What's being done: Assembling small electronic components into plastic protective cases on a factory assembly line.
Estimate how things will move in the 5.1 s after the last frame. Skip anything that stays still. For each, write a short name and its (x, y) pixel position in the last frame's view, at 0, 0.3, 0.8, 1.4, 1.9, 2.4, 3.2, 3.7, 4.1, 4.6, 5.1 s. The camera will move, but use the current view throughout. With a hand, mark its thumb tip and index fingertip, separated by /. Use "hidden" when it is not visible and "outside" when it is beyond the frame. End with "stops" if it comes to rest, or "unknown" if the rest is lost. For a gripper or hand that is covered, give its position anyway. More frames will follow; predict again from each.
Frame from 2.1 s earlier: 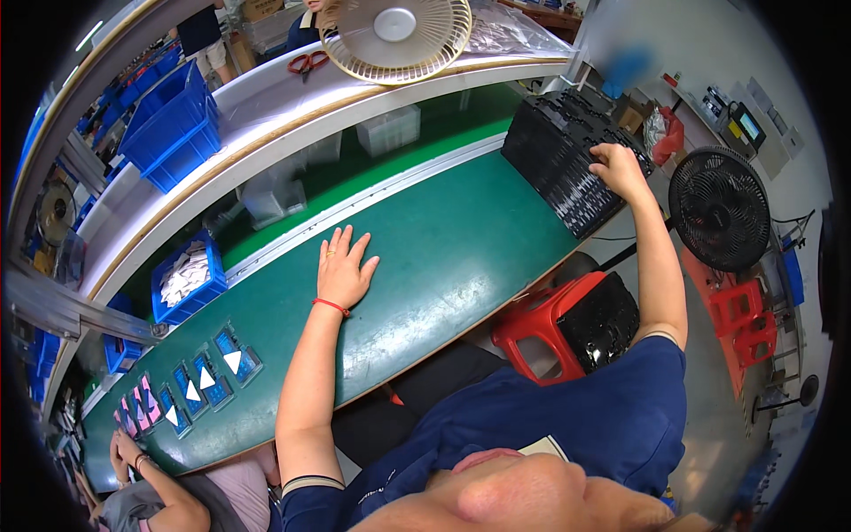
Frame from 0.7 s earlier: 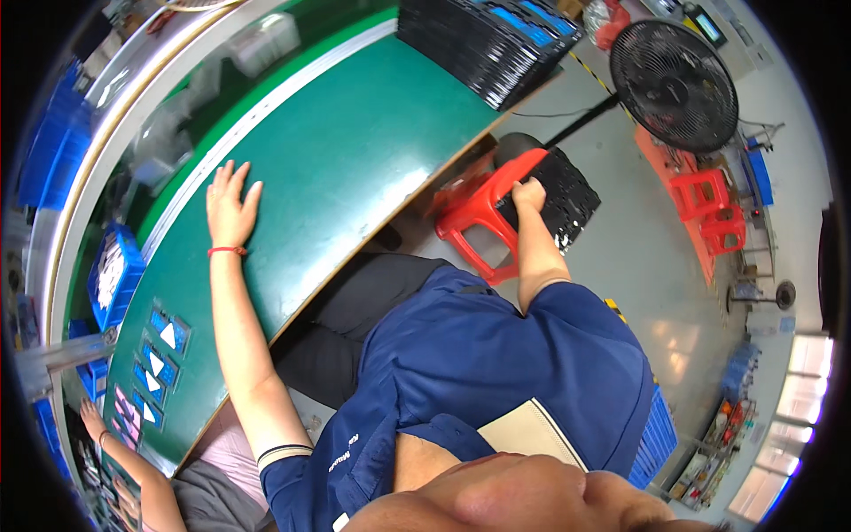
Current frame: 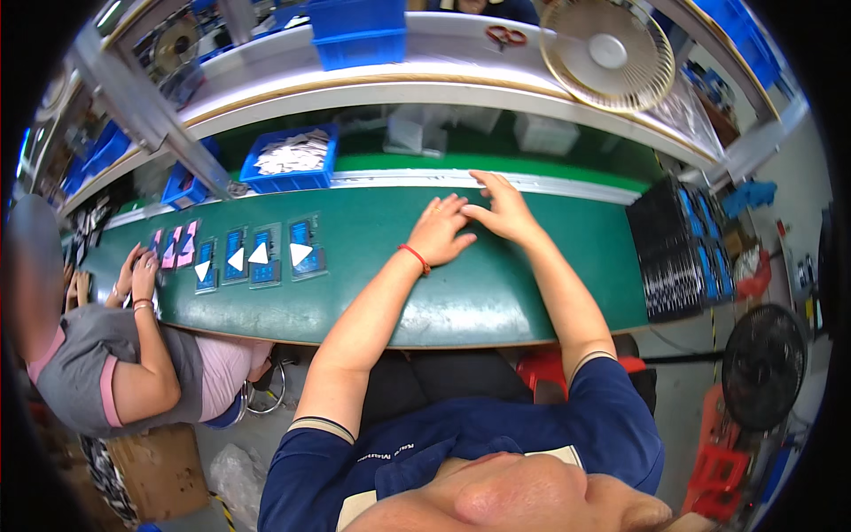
tall stack of clear plastic cases: (415, 130) (415, 130) (490, 146) (506, 152) stops
thin stack of clear plastic cases: hidden hidden (410, 140) (409, 142) (455, 166) (482, 224) (477, 236) (473, 239) (473, 241) (473, 243) (448, 221)
clear plastic case: hidden hidden hidden hidden hidden hidden hidden (552, 246) (569, 253) stops
left hand: (471, 239)/(473, 215) (472, 243)/(476, 214) (471, 240)/(473, 216) (471, 245)/(472, 219) (438, 205)/(429, 167) (475, 232)/(468, 206) (462, 218)/(459, 225) (459, 214)/(459, 222) (460, 217)/(460, 224) (461, 217)/(460, 225) (432, 198)/(433, 204)
right hand: (471, 215)/(477, 180) (403, 158)/(395, 116) (492, 180)/(495, 143) (413, 167)/(425, 125) (443, 177)/(453, 136) (466, 226)/(516, 186) (464, 237)/(484, 200) (531, 243)/(557, 217) (465, 235)/(481, 210) (463, 236)/(484, 211) (478, 223)/(480, 210)

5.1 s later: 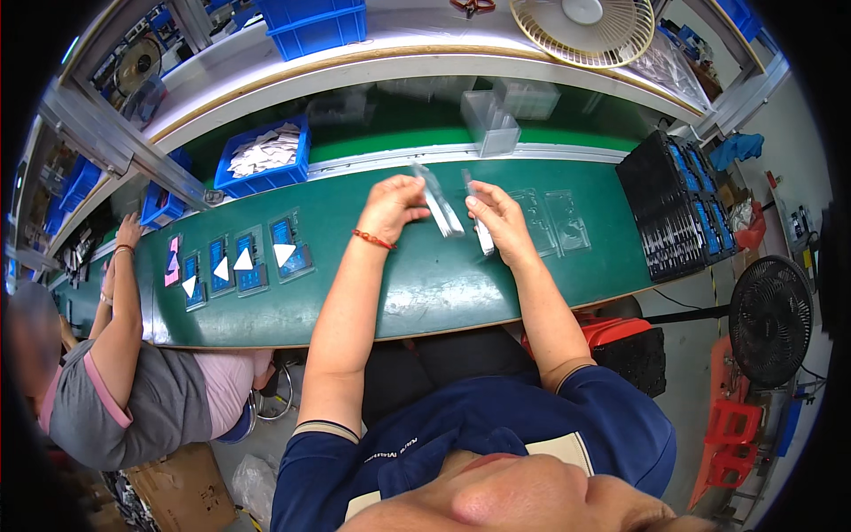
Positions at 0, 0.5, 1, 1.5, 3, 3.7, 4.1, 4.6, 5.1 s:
thin stack of clear plastic cases: (436, 199) (413, 154) stops
clear plastic case: (479, 217) (468, 221) (467, 220) (484, 225) (461, 243) stops
bunch of blue phone screens: (699, 197) (699, 197) (699, 197) (699, 197) (699, 197) (703, 198) (702, 183) (689, 140) (685, 135)
left hand: (417, 177)/(419, 184) (448, 201)/(450, 203) (450, 202)/(453, 207) (410, 202)/(407, 205) (451, 215)/(443, 207) (447, 216)/(441, 210) (443, 211)/(438, 207) (416, 198)/(409, 197) (415, 198)/(410, 199)
right hand: (468, 199)/(469, 185) (453, 213)/(472, 183) (456, 211)/(475, 184) (465, 217)/(495, 188) (711, 199)/(713, 200) (692, 193)/(705, 200) (683, 196)/(705, 201) (677, 147)/(688, 155) (673, 143)/(689, 144)

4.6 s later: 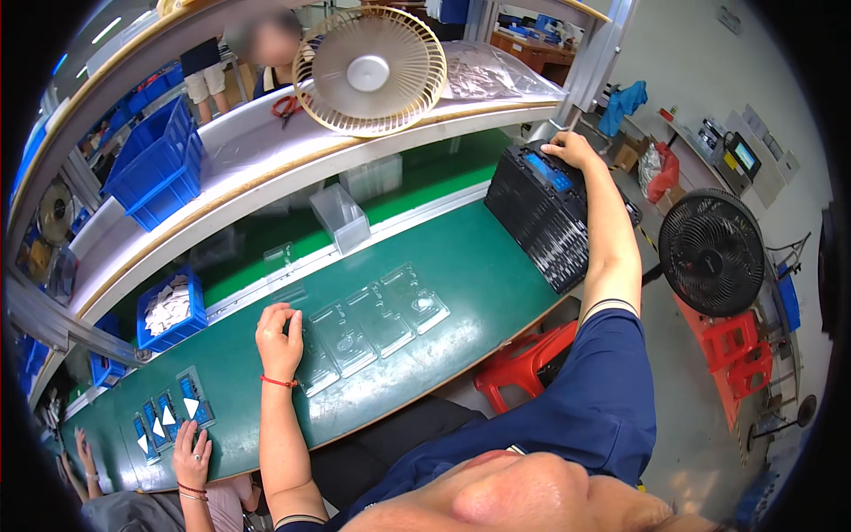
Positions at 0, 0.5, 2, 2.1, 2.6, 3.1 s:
bunch of blue phone screens: (544, 136) (536, 135) (303, 328) (302, 323) (265, 314) (237, 313)
single blue phone screen: hidden hidden (365, 333) (369, 339) (373, 338) (324, 337)
left hand: (296, 315)/(290, 317) (295, 316)/(291, 318) (318, 332)/(321, 304) (316, 329)/(318, 301) (274, 308)/(275, 293) (243, 305)/(244, 295)
right hand: (540, 146)/(555, 147) (533, 145)/(551, 137) (307, 301)/(303, 280) (307, 299)/(306, 282) (370, 332)/(361, 302) (322, 321)/(308, 306)

